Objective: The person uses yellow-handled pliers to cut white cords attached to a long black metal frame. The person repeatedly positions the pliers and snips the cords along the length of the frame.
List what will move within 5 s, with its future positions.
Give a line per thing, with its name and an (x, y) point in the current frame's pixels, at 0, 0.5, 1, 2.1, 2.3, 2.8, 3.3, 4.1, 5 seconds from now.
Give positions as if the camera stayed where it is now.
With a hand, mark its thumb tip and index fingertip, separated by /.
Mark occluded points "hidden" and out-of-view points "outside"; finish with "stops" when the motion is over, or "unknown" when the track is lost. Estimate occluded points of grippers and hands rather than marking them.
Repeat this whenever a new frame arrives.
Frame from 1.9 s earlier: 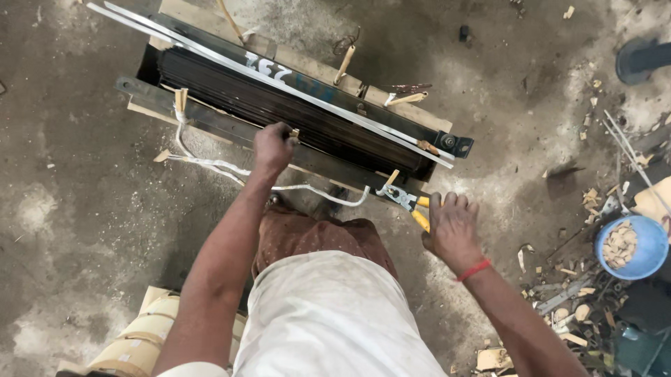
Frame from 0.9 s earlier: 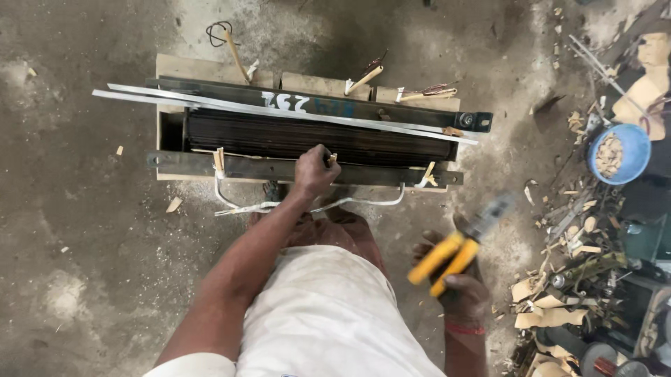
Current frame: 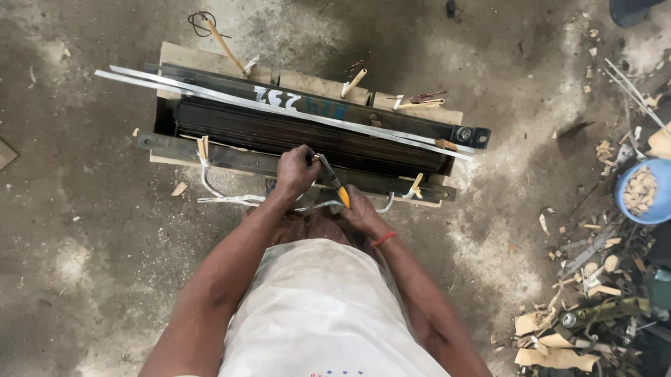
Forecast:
yellow-handled pliers: (341, 190) (339, 186) (358, 159) (339, 185) (342, 175) (348, 216) (343, 193) (284, 214) (247, 173)
left hand: (318, 161)/(311, 158) (320, 165)/(310, 159) (314, 158)/(320, 161) (325, 155)/(327, 168) (322, 151)/(323, 167) (319, 155)/(325, 166) (319, 156)/(322, 167) (193, 149)/(189, 141) (198, 142)/(199, 135)
right hand: (340, 207)/(344, 191) (339, 204)/(341, 199) (374, 167)/(369, 150) (351, 188)/(353, 171) (354, 173)/(353, 150) (354, 232)/(345, 231) (351, 200)/(347, 208) (283, 231)/(286, 218) (247, 182)/(256, 181)

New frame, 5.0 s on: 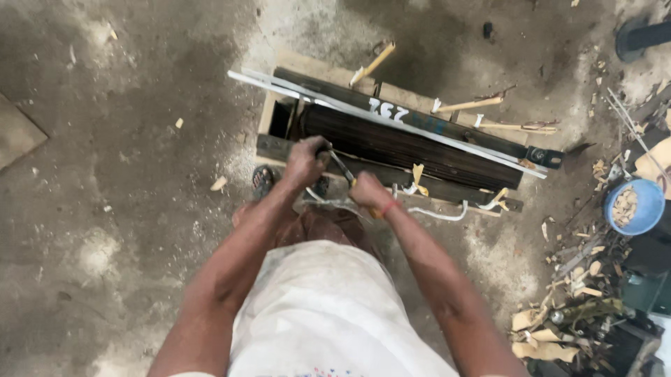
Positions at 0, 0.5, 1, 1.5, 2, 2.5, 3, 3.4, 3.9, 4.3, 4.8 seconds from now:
yellow-handled pliers: (352, 181) (366, 147) (359, 146) (355, 187) (353, 213) (346, 198) (362, 229) (292, 327) (230, 262) hidden hidden
left hand: (326, 151)/(326, 145) (323, 144)/(323, 156) (331, 145)/(326, 154) (332, 139)/(328, 144) (328, 156)/(328, 154) (322, 159)/(322, 155) (295, 176)/(294, 166) (140, 228)/(147, 227) (102, 138)/(113, 143) (17, 9)/(27, 22) outside
right hand: (355, 190)/(357, 189) (374, 151)/(372, 143) (368, 150)/(367, 140) (362, 189)/(364, 174) (358, 225)/(351, 228) (347, 213)/(347, 221) (364, 245)/(354, 218) (278, 304)/(285, 286) (215, 242)/(230, 231) (189, 156)/(208, 156) (196, 29)/(214, 45)

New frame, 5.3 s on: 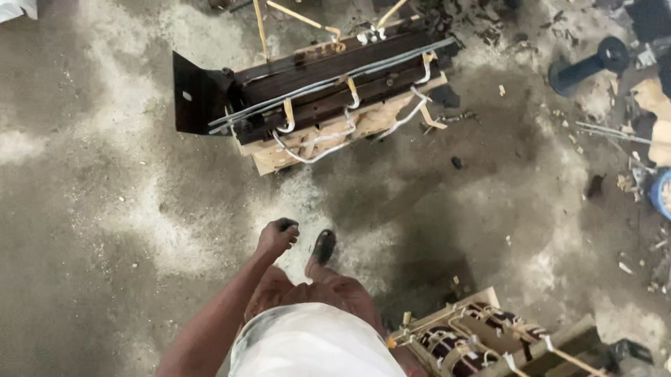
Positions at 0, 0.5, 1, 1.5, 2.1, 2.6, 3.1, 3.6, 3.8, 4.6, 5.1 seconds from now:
yellow-handled pliers: hidden (363, 136) (326, 118) (328, 110) (320, 114) (321, 114) (323, 113) (324, 116) (317, 118) (331, 120) (326, 109)
left hand: (294, 224)/(296, 222) (284, 128)/(286, 130) (318, 112)/(322, 119) (303, 119)/(305, 123) (314, 111)/(311, 121) (313, 114)/(316, 123) (305, 110)/(316, 110) (314, 113)/(324, 116) (321, 113)/(325, 117) (327, 111)/(337, 121) (320, 103)/(324, 110)
right hand: (384, 318)/(391, 313) (369, 153)/(375, 151) (339, 127)/(337, 115) (340, 112)/(335, 103) (333, 116)/(325, 104) (337, 119)/(328, 104) (334, 114)/(326, 99) (328, 121)/(324, 102) (299, 123)/(304, 113) (343, 123)/(331, 102) (340, 109)/(325, 96)

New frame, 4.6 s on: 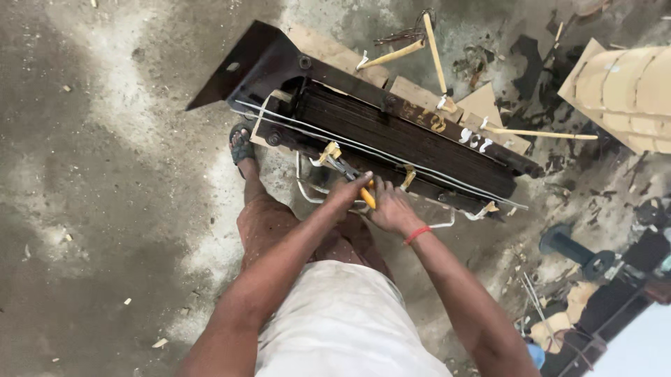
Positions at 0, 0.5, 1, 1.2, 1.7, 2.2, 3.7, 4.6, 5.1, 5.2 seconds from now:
yellow-handled pliers: (363, 188) (367, 182) (367, 175) (362, 183) (354, 195) (379, 189) (370, 184) (351, 192) (356, 187) (352, 193)
left hand: (367, 175)/(368, 185) (368, 169)/(366, 173) (363, 164)/(362, 168) (356, 151)/(361, 161) (365, 160)/(367, 170) (317, 161)/(315, 155) (340, 141)/(336, 134) (306, 164)/(314, 163) (307, 164)/(308, 158) (308, 162)/(309, 157)
right hand: (369, 210)/(379, 175) (377, 200)/(378, 171) (376, 198)/(377, 175) (365, 206)/(369, 172) (348, 213)/(361, 182) (386, 217)/(389, 195) (379, 201)/(386, 187) (371, 209)/(354, 210) (368, 208)/(363, 207) (363, 213)/(365, 208)

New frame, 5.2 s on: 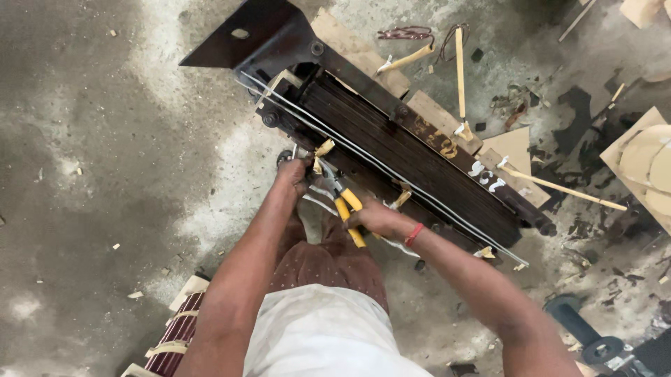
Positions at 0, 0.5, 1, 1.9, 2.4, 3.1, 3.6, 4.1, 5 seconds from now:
yellow-handled pliers: (343, 198) (353, 232) (365, 176) (371, 161) (395, 197) (348, 186) (339, 185) (345, 186) (359, 228)
left hand: (312, 157)/(314, 152) (319, 161)/(315, 164) (327, 166)/(319, 158) (327, 165)/(317, 156) (315, 177)/(311, 169) (313, 163)/(318, 156) (321, 188)/(319, 180) (352, 172)/(350, 172) (365, 219)/(350, 211)
right hand: (348, 222)/(352, 218) (349, 256)/(348, 248) (377, 195)/(380, 179) (391, 177)/(385, 155) (392, 223)/(395, 208) (343, 205)/(346, 195) (334, 201)/(348, 189) (342, 203)/(345, 183) (352, 246)/(353, 234)

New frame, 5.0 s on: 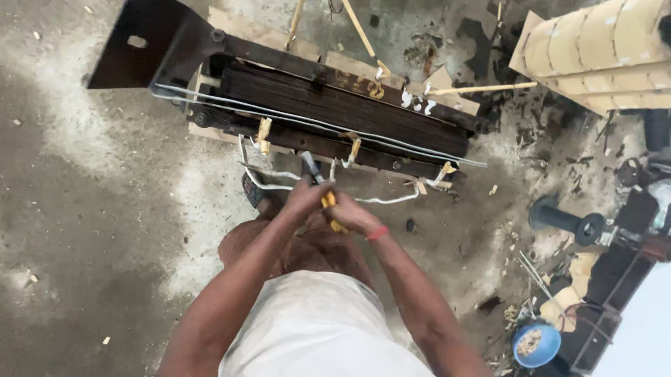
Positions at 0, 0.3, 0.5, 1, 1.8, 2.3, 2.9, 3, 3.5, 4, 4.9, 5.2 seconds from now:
yellow-handled pliers: (326, 195) (387, 197) (392, 177) (388, 167) (395, 173) (402, 150) (391, 147) (391, 149) (390, 179) (449, 233) (471, 169) (477, 166)
left hand: (328, 184)/(313, 185) (344, 160)/(341, 153) (351, 146)/(347, 143) (349, 148)/(348, 152) (348, 149)/(348, 153) (345, 150)/(348, 151) (357, 142)/(356, 153) (359, 143)/(356, 151) (355, 137)/(352, 145) (414, 181)/(409, 177) (435, 166)/(430, 171) (437, 167)/(434, 169)
right hand: (326, 211)/(324, 202) (385, 221)/(383, 203) (397, 191)/(397, 169) (402, 178)/(399, 170) (402, 183)/(404, 172) (416, 157)/(412, 143) (406, 150)/(403, 133) (405, 152)/(405, 136) (402, 185)/(406, 171) (436, 243)/(437, 249) (486, 175)/(482, 165) (490, 169)/(487, 158)

